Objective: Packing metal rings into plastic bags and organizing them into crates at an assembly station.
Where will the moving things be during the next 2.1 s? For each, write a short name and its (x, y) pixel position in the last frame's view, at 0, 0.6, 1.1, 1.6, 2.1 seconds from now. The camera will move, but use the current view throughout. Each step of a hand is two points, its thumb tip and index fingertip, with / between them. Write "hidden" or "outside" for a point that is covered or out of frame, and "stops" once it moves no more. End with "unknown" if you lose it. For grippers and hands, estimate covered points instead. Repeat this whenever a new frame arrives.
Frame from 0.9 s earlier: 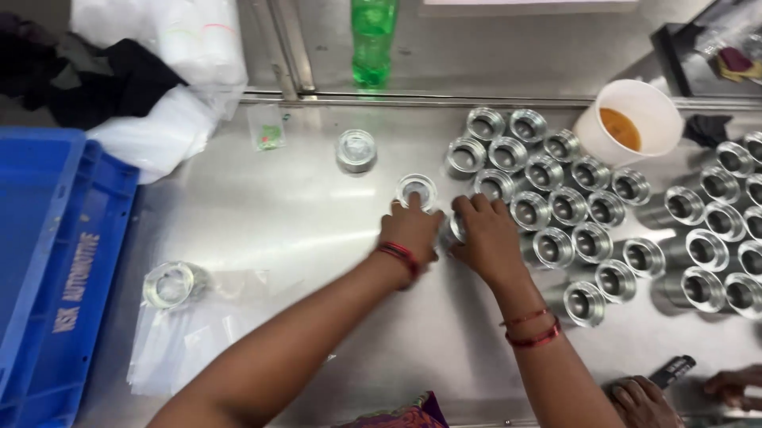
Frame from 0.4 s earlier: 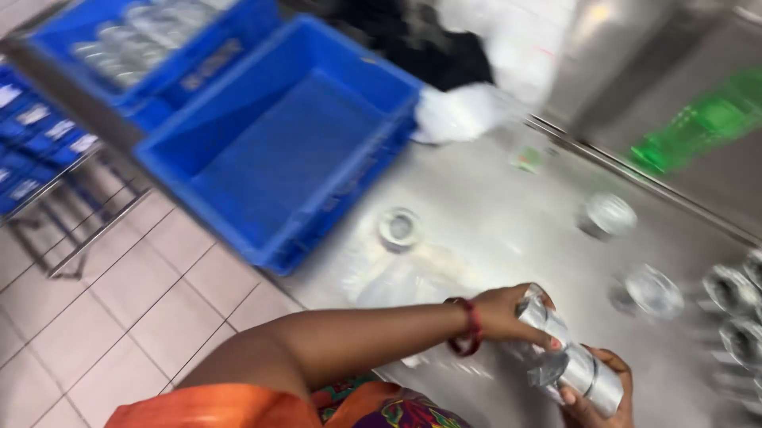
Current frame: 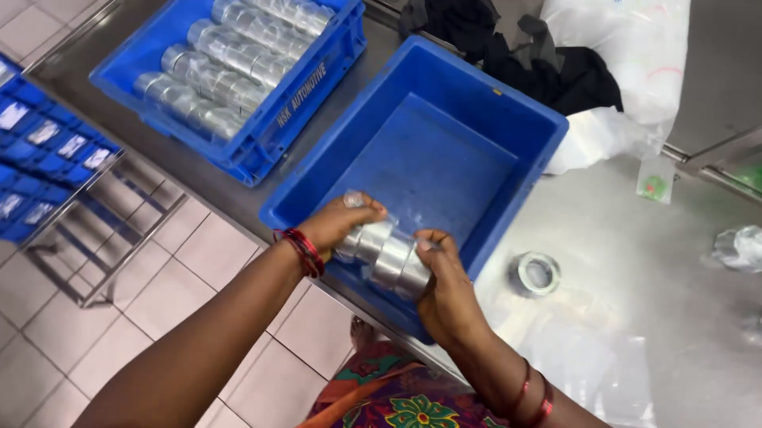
bagged stack of metal rings: (383, 252) (345, 237) (359, 223) stops
plastic-wrapped metal ring: (741, 247) (741, 247) (741, 247) (581, 227) (519, 242)
plastic-wrapped metal ring: outside outside outside (718, 233) (628, 273)
left hand: (388, 212)/(389, 212) (386, 236)/(376, 233) (373, 202)/(371, 198) (631, 241)/(650, 238) (547, 270)/(549, 224)
right hand: (429, 252)/(422, 240) (399, 220)/(395, 235) (700, 290)/(725, 282) (690, 239)/(740, 214) (615, 285)/(632, 250)

